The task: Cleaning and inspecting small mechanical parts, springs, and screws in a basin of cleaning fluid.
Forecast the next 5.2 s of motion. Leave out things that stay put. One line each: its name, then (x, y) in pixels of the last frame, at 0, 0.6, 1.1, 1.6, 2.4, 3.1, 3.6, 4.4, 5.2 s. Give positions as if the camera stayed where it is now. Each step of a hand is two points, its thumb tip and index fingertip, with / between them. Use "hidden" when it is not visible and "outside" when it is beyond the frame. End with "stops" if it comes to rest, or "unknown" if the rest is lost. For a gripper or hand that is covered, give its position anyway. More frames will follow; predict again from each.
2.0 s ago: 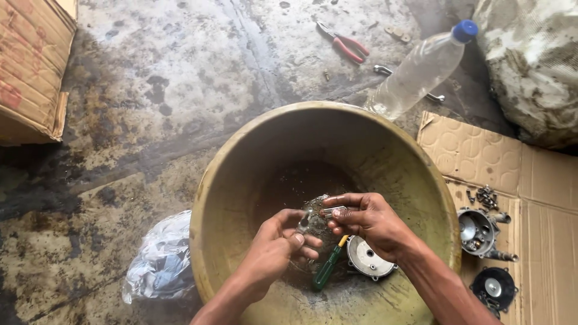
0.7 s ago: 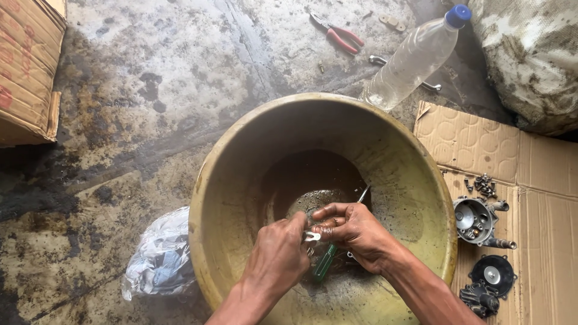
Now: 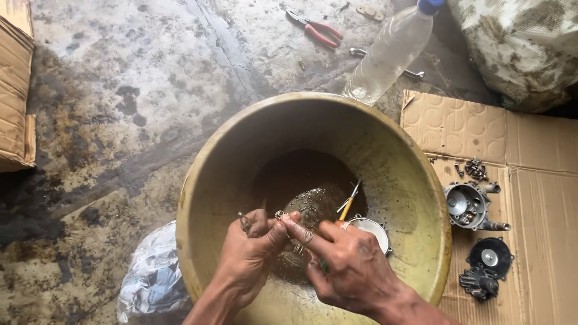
forked silver metal lever: (282, 218) (283, 221) (275, 213) (278, 221) (292, 228) (298, 233) (303, 237) (298, 228) (264, 213)
slim grey metal lever: (245, 221) (242, 229) (234, 221) (242, 221) (257, 229) (259, 232) (260, 233) (255, 224) (235, 217)
thin metal pivot pin: hidden hidden hidden hidden (302, 224) (304, 238) (315, 228) (329, 215) hidden
left hand: (280, 221)/(259, 233) (289, 228)/(259, 240) (274, 221)/(251, 234) (267, 215)/(267, 225) (278, 220)/(290, 220) (287, 225)/(278, 243) (291, 228)/(273, 247) (290, 223)/(269, 236) (264, 220)/(253, 220)
right hand: (309, 261)/(289, 221) (307, 274)/(292, 221) (308, 260)/(285, 224) (330, 230)/(307, 210) (314, 225)/(313, 220) (312, 243)/(312, 236) (318, 247)/(329, 244) (335, 212)/(334, 204) (264, 185)/(273, 207)

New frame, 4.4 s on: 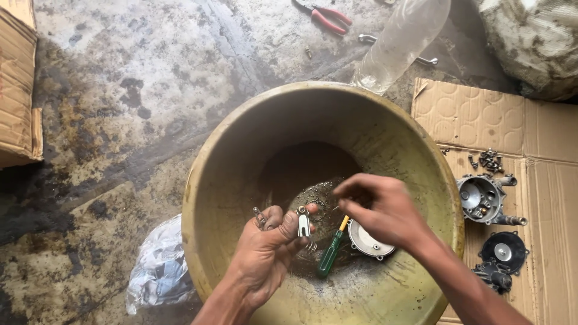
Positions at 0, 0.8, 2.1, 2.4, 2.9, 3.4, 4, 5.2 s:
forked silver metal lever: (303, 222) (268, 206) (316, 216) (316, 222) (310, 221) (313, 227) (316, 234) (287, 214)
slim grey metal lever: (259, 218) (239, 210) (274, 208) (271, 211) (270, 210) (270, 213) (268, 215) (243, 211)
left hand: (295, 216)/(274, 229) (269, 213)/(258, 212) (294, 209)/(299, 218) (279, 198)/(290, 209) (298, 213)/(288, 218) (310, 227)/(279, 227) (304, 221)/(280, 224) (277, 209)/(261, 217)
right hand: (342, 205)/(341, 197) (269, 177)/(278, 199) (321, 216)/(320, 226) (319, 223)/(310, 220) (313, 221)/(309, 232) (316, 232)/(297, 219) (313, 255)/(301, 238) (376, 185)/(352, 180)

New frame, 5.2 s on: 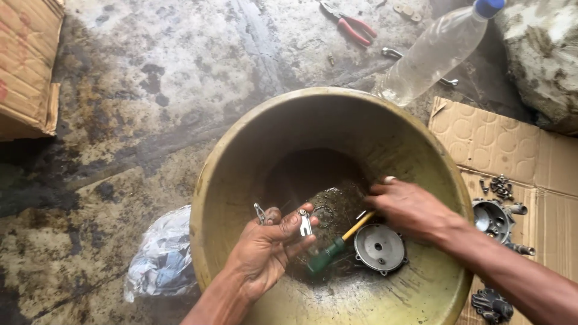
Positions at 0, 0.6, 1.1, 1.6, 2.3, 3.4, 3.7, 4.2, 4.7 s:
forked silver metal lever: (305, 223) (313, 227) (327, 245) (324, 249) (327, 243) (327, 244) (328, 241) (325, 236) (324, 236)
slim grey metal lever: (261, 214) (267, 217) (278, 228) (277, 232) (276, 231) (269, 236) (268, 231) (267, 220) (267, 218)
green-handled screwdriver with yellow shaft: (343, 239) (405, 164) (412, 168) (404, 178) (449, 203) (468, 260) (461, 266) (456, 232) (452, 224)
left hand: (295, 216)/(278, 223) (304, 221)/(283, 223) (319, 240)/(292, 238) (317, 242)/(289, 243) (323, 245)/(293, 244) (322, 243)/(287, 247) (322, 241)/(285, 245) (316, 229)/(282, 230) (316, 229)/(281, 227)
right hand: (391, 205)/(367, 196) (375, 207)/(372, 204) (339, 222)/(345, 213) (334, 238)/(341, 226) (344, 231)/(355, 224) (347, 244)/(363, 242) (346, 239)/(361, 239) (348, 234)/(364, 235) (348, 233)/(364, 236)

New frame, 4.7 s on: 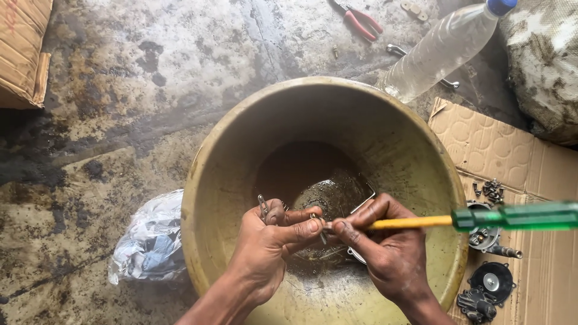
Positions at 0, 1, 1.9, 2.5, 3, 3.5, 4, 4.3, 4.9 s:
forked silver metal lever: (321, 228) (317, 185) (304, 205) (313, 218) (320, 224) (323, 223) (327, 222) (328, 211) (333, 224)
slim grey metal lever: (263, 208) hidden (274, 194) (289, 207) (286, 208) (284, 207) (293, 207) (292, 208) (312, 224)
green-handled screwdriver with yellow shaft: (451, 220) (419, 193) (389, 190) (413, 179) (418, 189) (437, 200) (448, 214) (450, 272) (459, 276)
left hand: (312, 221)/(277, 218) (292, 170)/(295, 172) (303, 210)/(289, 206) (304, 227)/(296, 222) (316, 228)/(299, 223) (318, 229)/(307, 222) (327, 236)/(302, 226) (336, 227)/(310, 225) (334, 234)/(316, 228)
right hand: (344, 227)/(361, 230) (345, 214)/(358, 213) (338, 225)/(353, 221) (350, 214)/(355, 206) (345, 213)/(356, 208) (347, 216)/(363, 214) (349, 217)/(363, 216) (349, 224)/(368, 231) (360, 222)/(383, 236)

